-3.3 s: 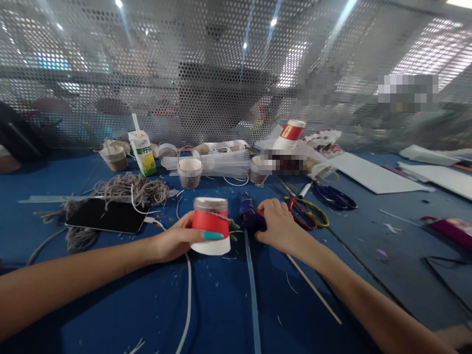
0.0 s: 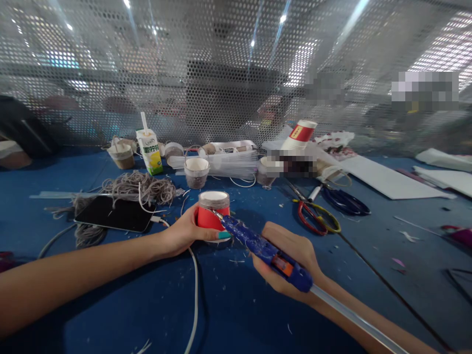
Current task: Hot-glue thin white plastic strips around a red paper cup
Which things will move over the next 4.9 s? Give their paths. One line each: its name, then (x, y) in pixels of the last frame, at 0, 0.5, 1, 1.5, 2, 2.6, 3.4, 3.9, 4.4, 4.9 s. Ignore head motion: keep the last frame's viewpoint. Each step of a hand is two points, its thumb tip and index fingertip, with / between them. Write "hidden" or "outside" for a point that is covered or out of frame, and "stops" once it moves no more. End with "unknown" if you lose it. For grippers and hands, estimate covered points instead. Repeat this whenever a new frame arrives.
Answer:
blue hot glue gun: (265, 251) (268, 252) (271, 247) (272, 242) (271, 242) (272, 243) (274, 245) (275, 242) (258, 216) (251, 214)
left hand: (225, 238)/(222, 211) (224, 237)/(222, 210) (223, 233)/(224, 209) (220, 230)/(223, 211) (220, 232)/(225, 212) (217, 231)/(223, 211) (216, 232)/(222, 213) (215, 231)/(222, 212) (221, 231)/(222, 212) (227, 240)/(218, 205)
right hand: (256, 250)/(261, 255) (257, 249)/(270, 259) (260, 244)/(276, 255) (262, 238)/(277, 250) (259, 237)/(275, 249) (259, 239)/(270, 250) (262, 243)/(278, 253) (264, 240)/(281, 250) (256, 226)/(263, 211) (264, 243)/(252, 225)

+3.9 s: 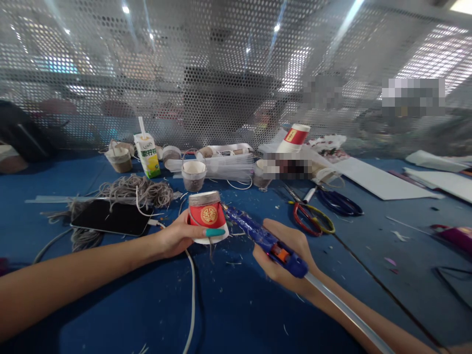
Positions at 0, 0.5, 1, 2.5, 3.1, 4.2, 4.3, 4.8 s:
blue hot glue gun: (268, 243) (253, 218) (242, 212) stops
left hand: (211, 233)/(218, 214) (217, 233)/(218, 214) (223, 241)/(215, 208) stops
right hand: (259, 241)/(275, 250) (252, 227)/(258, 213) (258, 244)/(246, 227) (242, 269)/(236, 264) (253, 255)/(242, 254) (248, 250)/(245, 258) (256, 241)/(252, 258) (279, 211)/(267, 240)

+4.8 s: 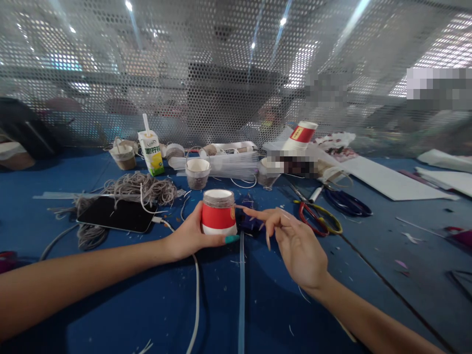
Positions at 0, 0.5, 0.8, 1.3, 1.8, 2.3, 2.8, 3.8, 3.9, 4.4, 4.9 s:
left hand: (231, 241)/(221, 208) (229, 244)/(225, 210) (228, 249)/(228, 216) (227, 250)/(230, 218) (221, 246)/(231, 214) (221, 242)/(229, 216) (221, 241)/(231, 216) (220, 239)/(230, 215) (220, 239)/(231, 214) (224, 246)/(231, 223) (224, 249)/(232, 218)
right hand: (287, 211)/(273, 240) (270, 232)/(259, 252) (267, 251)/(253, 268) (279, 226)/(270, 259) (281, 213)/(271, 248) (285, 208)/(277, 233) (269, 251)/(253, 269) (283, 215)/(277, 236) (276, 225)/(272, 251) (253, 250)/(242, 274) (252, 253)/(249, 276)

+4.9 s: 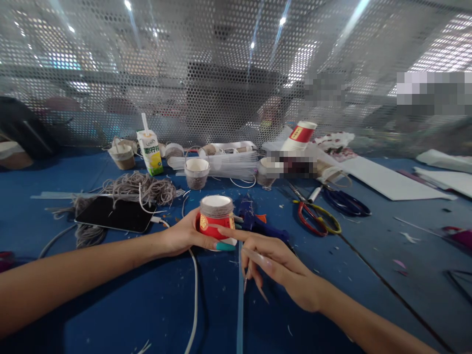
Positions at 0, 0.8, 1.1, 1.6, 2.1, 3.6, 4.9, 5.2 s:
blue hot glue gun: (251, 217) (251, 217) (251, 217) (258, 217) (272, 220) (281, 227) (279, 247) (278, 244)
left hand: (223, 249)/(232, 218) (220, 245)/(230, 215) (220, 241)/(230, 214) (218, 234)/(226, 212) (218, 231)/(225, 211) (221, 238)/(228, 213) stops
right hand: (251, 253)/(247, 276) (298, 215)/(286, 233) (261, 226)/(263, 209) (269, 224)/(264, 215) (275, 235)/(264, 226) (264, 224)/(267, 227) (261, 241)/(261, 247) (259, 239)/(265, 248)

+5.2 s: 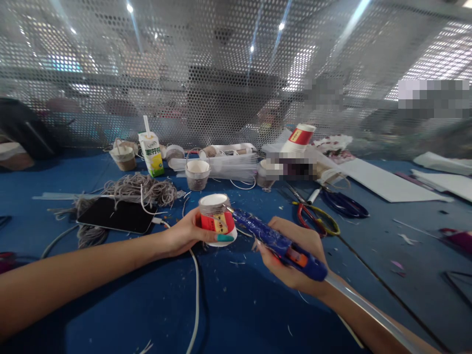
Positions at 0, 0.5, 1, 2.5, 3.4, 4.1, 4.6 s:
blue hot glue gun: (279, 244) (271, 249) (271, 252) (270, 250) (275, 245) (269, 230) (260, 216)
left hand: (224, 240)/(227, 219) (223, 238)/(226, 215) (226, 241)/(226, 217) (227, 239)/(223, 214) (223, 234)/(223, 210) (222, 228)/(222, 208) (225, 231)/(220, 206)
right hand: (259, 240)/(265, 249) (259, 250)/(263, 253) (260, 249)/(270, 256) (259, 246)/(277, 255) (264, 241)/(281, 251) (260, 231)/(275, 235) (251, 231)/(268, 208)

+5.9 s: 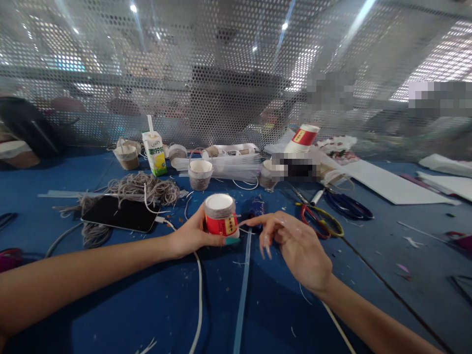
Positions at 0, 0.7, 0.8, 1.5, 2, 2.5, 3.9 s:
right hand: (283, 220)/(268, 239) (284, 219)/(269, 229) (281, 220)/(269, 235) (280, 214)/(268, 230) (282, 205)/(271, 223) (281, 209)/(268, 227) (286, 222)/(270, 244)

